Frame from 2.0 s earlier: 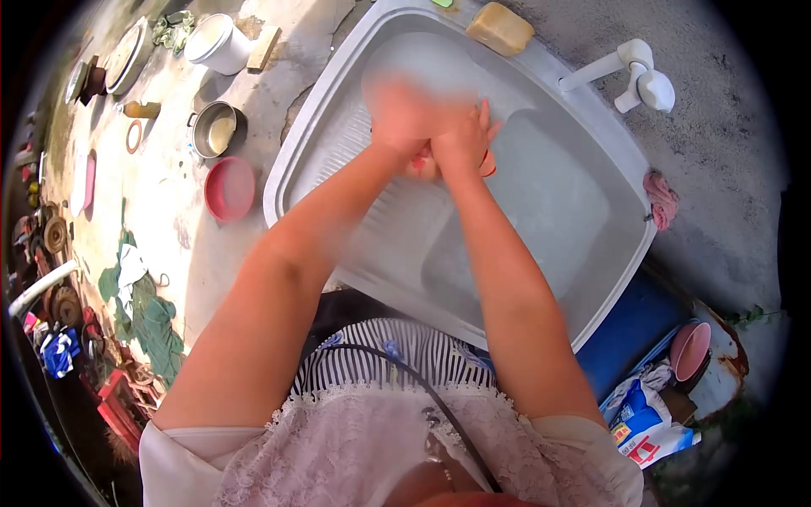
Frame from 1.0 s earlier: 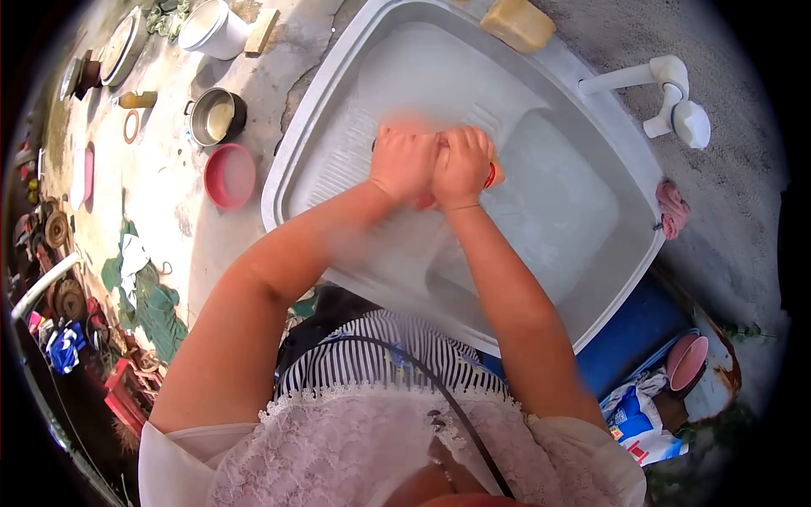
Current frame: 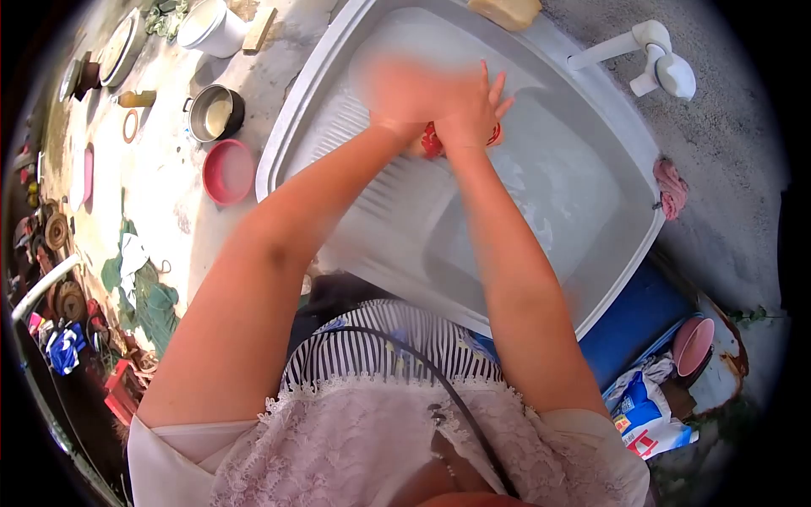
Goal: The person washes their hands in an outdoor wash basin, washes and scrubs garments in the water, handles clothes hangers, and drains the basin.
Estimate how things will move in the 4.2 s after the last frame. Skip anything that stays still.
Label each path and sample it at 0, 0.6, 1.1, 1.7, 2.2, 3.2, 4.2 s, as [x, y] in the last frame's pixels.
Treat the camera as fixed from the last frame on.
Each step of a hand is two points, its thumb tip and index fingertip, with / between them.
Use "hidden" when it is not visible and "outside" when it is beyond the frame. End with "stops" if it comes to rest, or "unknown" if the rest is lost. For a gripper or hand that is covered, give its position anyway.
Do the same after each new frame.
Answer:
red and tan patterned garment: [444, 137] [445, 145] [456, 172] [537, 225] [532, 209] [527, 260] [527, 260]
left hand: [434, 77]/[427, 75] [443, 140]/[436, 139] [428, 172]/[423, 154] [520, 223]/[539, 193] [506, 211]/[524, 194] [472, 208]/[472, 205] [474, 209]/[470, 207]
right hand: [453, 85]/[460, 80] [446, 132]/[448, 134] [503, 195]/[508, 192] [531, 224]/[553, 206] [550, 208]/[557, 198] outside outside

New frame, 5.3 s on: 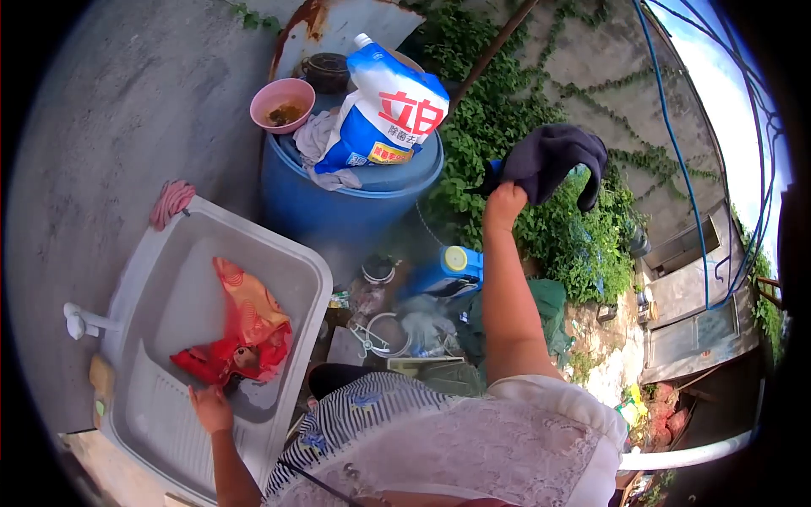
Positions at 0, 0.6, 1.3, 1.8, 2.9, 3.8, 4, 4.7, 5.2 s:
dark navy garment: [551, 158] [260, 264] [248, 299] stops
blue wire hanger: [703, 177] [703, 177] hidden hidden [359, 358] [359, 323] [382, 321] [432, 315] [455, 237]
purple wire hanger: [680, 236] [680, 236] [680, 236] [680, 236] [680, 236] [368, 311] [383, 318] [409, 242] [375, 229]
pale green plastic hanger: [369, 338] [369, 338] [369, 338] [369, 338] [369, 338] [362, 318] [383, 324] [418, 266] [362, 225]
left hand: [217, 390]/[218, 389] [216, 390]/[215, 388] [260, 359]/[239, 339] [318, 332]/[305, 308] [292, 337]/[280, 323] [279, 346]/[260, 326] [314, 330]/[302, 308] [426, 310]/[414, 280] [393, 217]/[385, 229]
right hand: [505, 172]/[509, 162] [297, 281]/[292, 279] [431, 345]/[431, 343] [424, 377]/[423, 378] [373, 354]/[382, 362] [365, 331]/[362, 336] [392, 335]/[388, 339] [453, 303]/[446, 305] [462, 266]/[444, 269]

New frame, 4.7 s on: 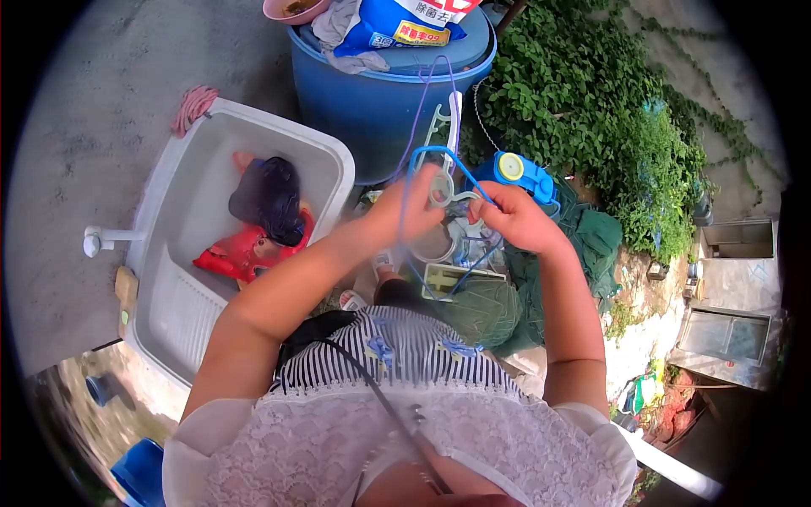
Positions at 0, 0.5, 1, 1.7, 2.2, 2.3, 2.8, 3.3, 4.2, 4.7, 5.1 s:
red and tan patterned garment: [243, 253] [243, 253] [243, 253] [243, 253] [243, 253] [243, 253] [243, 253] [243, 253] [245, 249] [262, 223] [262, 223]
dark navy garment: [269, 196] [269, 196] [269, 196] [269, 196] [269, 196] [269, 196] [269, 196] [269, 196] [261, 225] [202, 327] hidden
blue wire hanger: [446, 218] [476, 119] [423, 131] [445, 235] [697, 26] hidden hidden hidden hidden hidden hidden
purple wire hanger: [428, 127] [381, 111] [391, 166] [423, 220] [682, 8] hidden hidden hidden hidden hidden hidden
pale green plastic hanger: [442, 158] [372, 102] [373, 145] [444, 186] hidden hidden hidden hidden hidden hidden hidden
left hand: [445, 212]/[436, 174] [402, 93]/[395, 109] [402, 106]/[420, 118] [471, 182]/[454, 193] [327, 10]/[348, 3] [321, 46]/[339, 42] [236, 150]/[246, 144] [259, 263]/[249, 254] [238, 252]/[258, 248] [195, 335]/[194, 333] [189, 320]/[184, 321]
right hand: [474, 207]/[467, 209] [483, 158]/[456, 158] [416, 154]/[398, 150] [496, 193]/[491, 162] unknown

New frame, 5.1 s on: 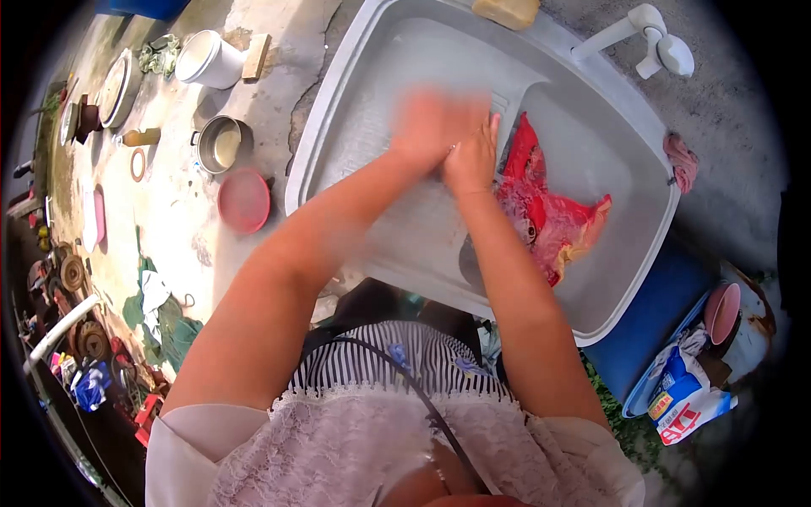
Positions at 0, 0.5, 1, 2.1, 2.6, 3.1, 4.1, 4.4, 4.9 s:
red and tan patterned garment: [545, 213] [545, 213] [545, 213] [545, 213] [545, 213] [545, 213] [582, 249] [588, 237] [549, 224]
dark navy garment: hidden hidden hidden [451, 185] [457, 153] [545, 214] [581, 173] stops
left hand: [451, 121]/[448, 109] [441, 167]/[442, 157] [438, 179]/[438, 168] [452, 198]/[456, 183] [466, 175]/[463, 163] [536, 161]/[525, 163] [576, 206]/[569, 227] [545, 206]/[551, 205] [567, 225]/[580, 216]
right hand: [454, 124]/[461, 102] [439, 170]/[448, 145] [439, 180]/[448, 158] [475, 182]/[470, 180] [472, 145]/[467, 142] [600, 227]/[588, 221] [643, 245]/[632, 246] [653, 262]/[649, 259] [559, 219]/[572, 203]

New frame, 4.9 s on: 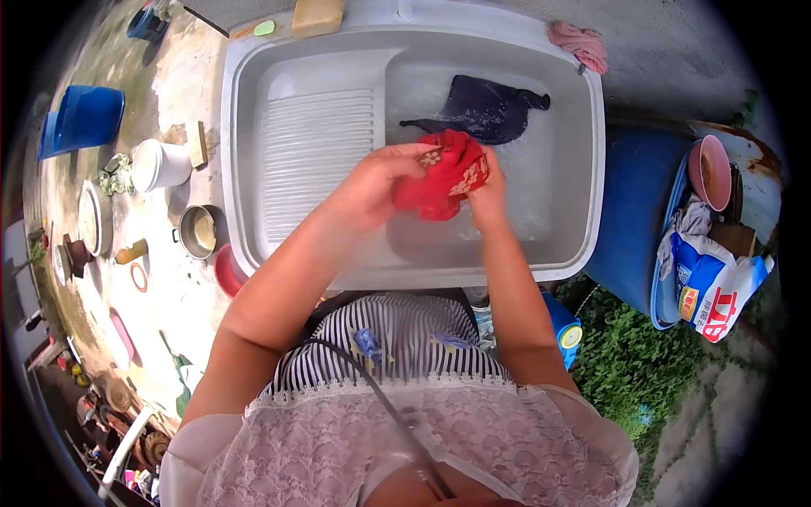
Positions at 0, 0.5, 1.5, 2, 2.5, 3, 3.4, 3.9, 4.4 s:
red and tan patterned garment: [444, 175] [311, 165] [290, 183] [289, 168] [303, 167] [302, 155] [295, 160] [307, 172] [441, 183]
left hand: [423, 170]/[448, 154] [289, 151]/[282, 139] [320, 192]/[315, 188] [308, 160]/[311, 164] [304, 108]/[304, 116] [310, 93]/[308, 98] [326, 145]/[328, 155] [323, 156]/[311, 149] [394, 139]/[385, 152]
right hand: [453, 166]/[465, 144] [354, 170]/[347, 129] [324, 198]/[322, 192] [318, 170]/[315, 159] [320, 108]/[325, 105] [319, 91]/[323, 94] [335, 153]/[336, 155] [336, 166]/[343, 154] [560, 184]/[557, 189]

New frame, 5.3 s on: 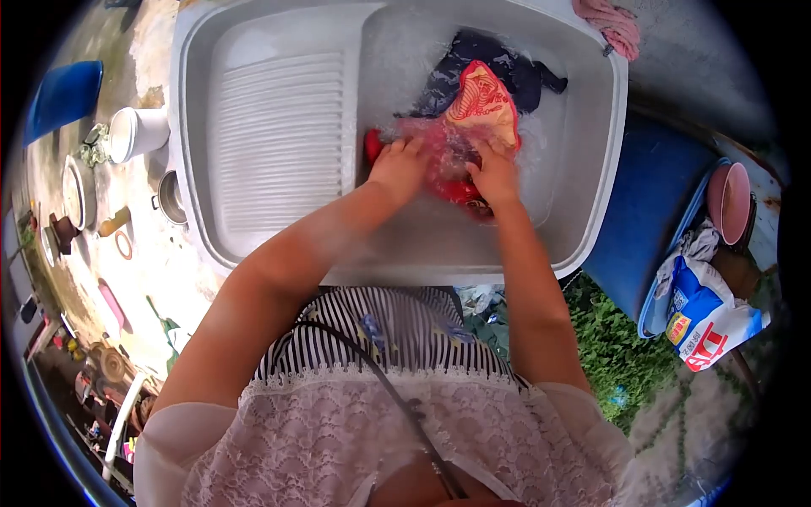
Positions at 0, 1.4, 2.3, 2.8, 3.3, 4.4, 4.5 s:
red and tan patterned garment: [463, 142] [424, 168] [268, 183] stops
dark navy garment: [494, 66] [494, 66] [437, 152] [258, 112] [267, 107] stops
left hand: [416, 174]/[425, 148] [407, 172]/[420, 147] [399, 119]/[407, 141] [257, 130]/[255, 96] [267, 130]/[268, 101] [266, 126]/[260, 86] [269, 122]/[238, 76]
right hand: [463, 171]/[475, 134] [415, 136]/[393, 137] [450, 180]/[436, 149] [469, 140]/[474, 128] [469, 130]/[470, 132] [511, 155]/[513, 157] [470, 140]/[464, 142]

